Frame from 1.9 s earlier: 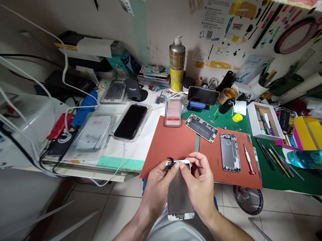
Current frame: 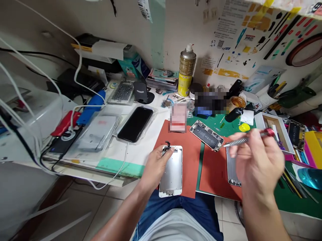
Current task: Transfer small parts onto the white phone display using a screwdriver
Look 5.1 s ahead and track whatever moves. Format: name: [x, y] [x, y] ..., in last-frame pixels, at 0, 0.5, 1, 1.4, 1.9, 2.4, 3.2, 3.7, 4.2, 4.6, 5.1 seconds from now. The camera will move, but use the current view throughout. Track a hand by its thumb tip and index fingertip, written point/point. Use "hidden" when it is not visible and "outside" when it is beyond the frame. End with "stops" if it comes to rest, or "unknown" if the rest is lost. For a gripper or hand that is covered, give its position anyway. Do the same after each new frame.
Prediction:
silver screwdriver with red cap: [247, 139] [209, 136] [207, 135] [199, 138] stops
left hand: [176, 147]/[174, 152] [176, 144]/[174, 151] [177, 145]/[176, 150] [181, 148]/[184, 143] stops
right hand: [247, 132]/[244, 137] [201, 136]/[212, 126] [198, 135]/[209, 128] [195, 137]/[206, 128] [196, 139]/[206, 128] [196, 139]/[206, 128] [195, 140]/[205, 129] [200, 137]/[208, 128] [197, 138]/[205, 129] stops

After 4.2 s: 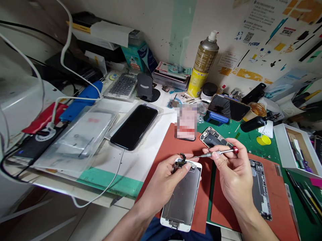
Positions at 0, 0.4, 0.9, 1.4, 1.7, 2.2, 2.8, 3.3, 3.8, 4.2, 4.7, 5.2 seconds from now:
silver screwdriver with red cap: [215, 154] [215, 154] [216, 153] [216, 154] [220, 152] [237, 158] [221, 173] [215, 168] [210, 170] [202, 168] stops
left hand: [193, 162]/[193, 156] [193, 162]/[194, 156] [192, 162]/[194, 156] [193, 162]/[194, 155] [193, 162]/[193, 156] [189, 161]/[185, 168] [186, 161]/[186, 164] [185, 160]/[186, 163] [185, 160]/[187, 163] [184, 163]/[186, 168] [184, 162]/[186, 166] [183, 162]/[187, 166]
right hand: [217, 153]/[226, 141] [217, 153]/[227, 141] [217, 152]/[227, 141] [217, 153]/[228, 142] [220, 152]/[232, 141] [235, 159]/[253, 146] [214, 176]/[236, 163] [209, 170]/[229, 158] [202, 171]/[212, 160] [200, 166]/[198, 164] stops

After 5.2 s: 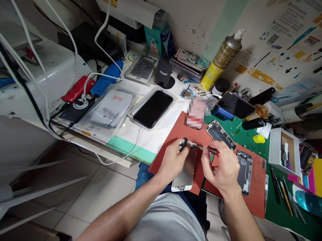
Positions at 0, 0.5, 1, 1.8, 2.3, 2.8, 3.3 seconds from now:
silver screwdriver with red cap: [208, 149] [207, 150] [208, 150] [218, 142] [223, 149] [218, 149] [219, 150]
left hand: [190, 144]/[192, 147] [190, 144]/[191, 147] [190, 144]/[191, 147] [192, 144]/[192, 146] [195, 147]/[195, 140] [196, 151]/[197, 144] [196, 152]/[198, 145]
right hand: [206, 148]/[206, 146] [204, 147]/[206, 148] [205, 146]/[208, 150] [216, 143]/[223, 142] [221, 146]/[229, 148] [218, 145]/[224, 148] [218, 147]/[224, 148]

